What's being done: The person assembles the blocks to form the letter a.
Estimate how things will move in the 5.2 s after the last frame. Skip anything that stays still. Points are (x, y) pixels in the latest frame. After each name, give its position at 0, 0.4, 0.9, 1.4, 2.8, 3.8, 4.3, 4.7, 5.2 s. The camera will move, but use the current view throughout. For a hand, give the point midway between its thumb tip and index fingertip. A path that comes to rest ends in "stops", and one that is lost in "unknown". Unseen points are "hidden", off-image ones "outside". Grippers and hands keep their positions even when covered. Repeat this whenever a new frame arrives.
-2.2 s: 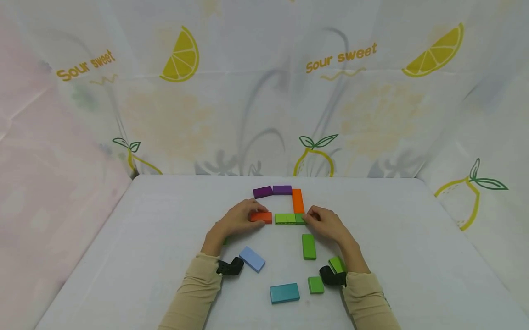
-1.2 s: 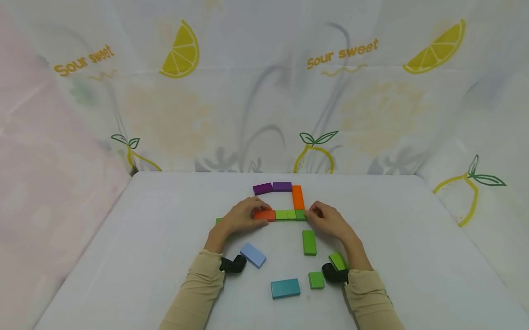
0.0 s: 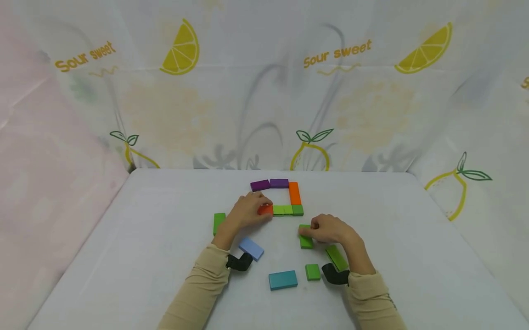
green rectangular block: (305, 237) (306, 236) (307, 237) (306, 234) (304, 226) stops
right hand: (304, 237) (302, 238) (303, 236) (304, 232) (302, 225) (299, 224) (298, 224) (298, 224) (299, 217)

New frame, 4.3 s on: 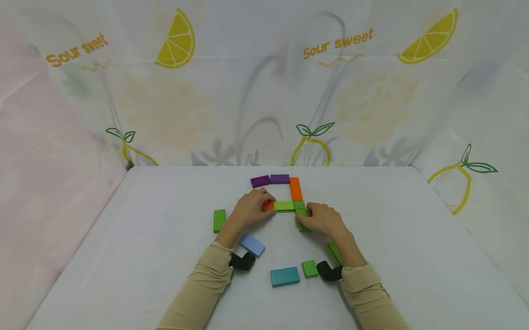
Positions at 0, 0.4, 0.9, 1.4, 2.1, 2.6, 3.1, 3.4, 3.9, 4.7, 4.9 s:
green rectangular block: (219, 221) (219, 221) (219, 221) (219, 221) (219, 221) (220, 220) (223, 219) (223, 219) (224, 218) (230, 217) (232, 217)
left hand: (271, 207) (271, 208) (270, 206) (248, 197) (217, 214) (214, 219) (217, 218) (218, 212) (219, 218) (227, 213) (230, 213)
right hand: (299, 220) (299, 220) (300, 213) (294, 201) (299, 204) stops

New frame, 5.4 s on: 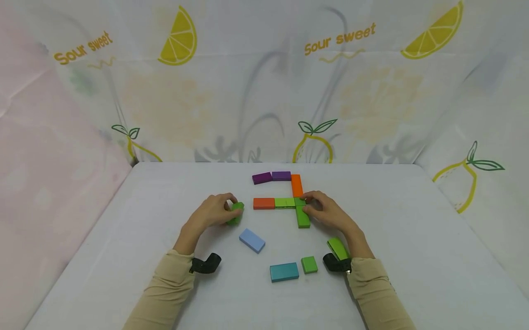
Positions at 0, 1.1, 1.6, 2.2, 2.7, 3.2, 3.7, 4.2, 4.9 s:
green rectangular block: (236, 214) (245, 215) stops
left hand: (234, 209) (244, 211) (245, 213) (243, 208) (239, 207) (241, 210) stops

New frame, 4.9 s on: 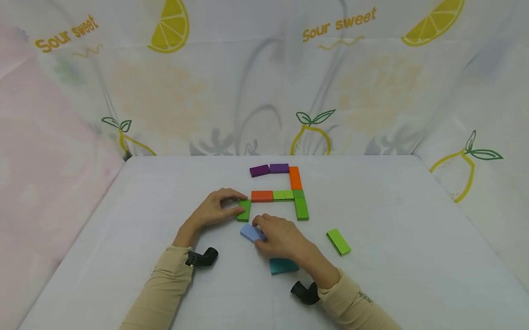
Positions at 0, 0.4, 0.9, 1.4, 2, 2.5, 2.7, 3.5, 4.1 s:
left hand: (240, 206) (241, 206) (242, 206) (242, 206) (242, 207) (241, 204) (240, 200) (251, 200) (251, 200)
right hand: (250, 236) (252, 234) (253, 233) (254, 232) (254, 232) (254, 230) (265, 217) (288, 200) (284, 206)

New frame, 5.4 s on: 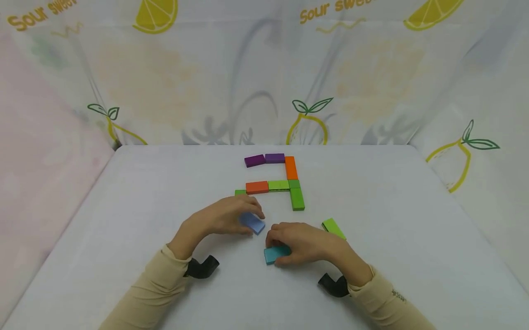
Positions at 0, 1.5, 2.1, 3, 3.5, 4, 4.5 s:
teal rectangular block: (277, 253) (279, 227) stops
left hand: (252, 229) (254, 230) (255, 230) (247, 223) (263, 223) (275, 225) (275, 229)
right hand: (267, 258) (271, 230) (270, 229) (271, 229) (280, 227) (297, 250) (302, 249)

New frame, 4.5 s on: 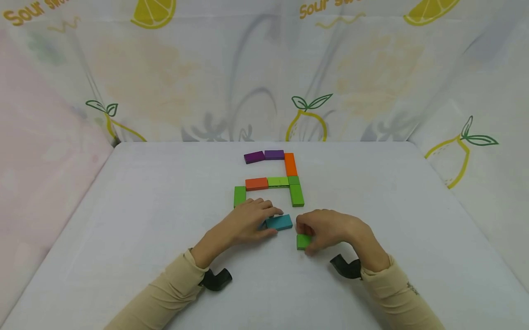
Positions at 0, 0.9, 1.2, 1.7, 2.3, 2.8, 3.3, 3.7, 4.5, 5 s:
small green square block: (303, 242) (299, 216) (299, 214) stops
right hand: (302, 245) (296, 220) (296, 218) (294, 216) (293, 215) (294, 215) (293, 215) (294, 213) (312, 210) (320, 217)

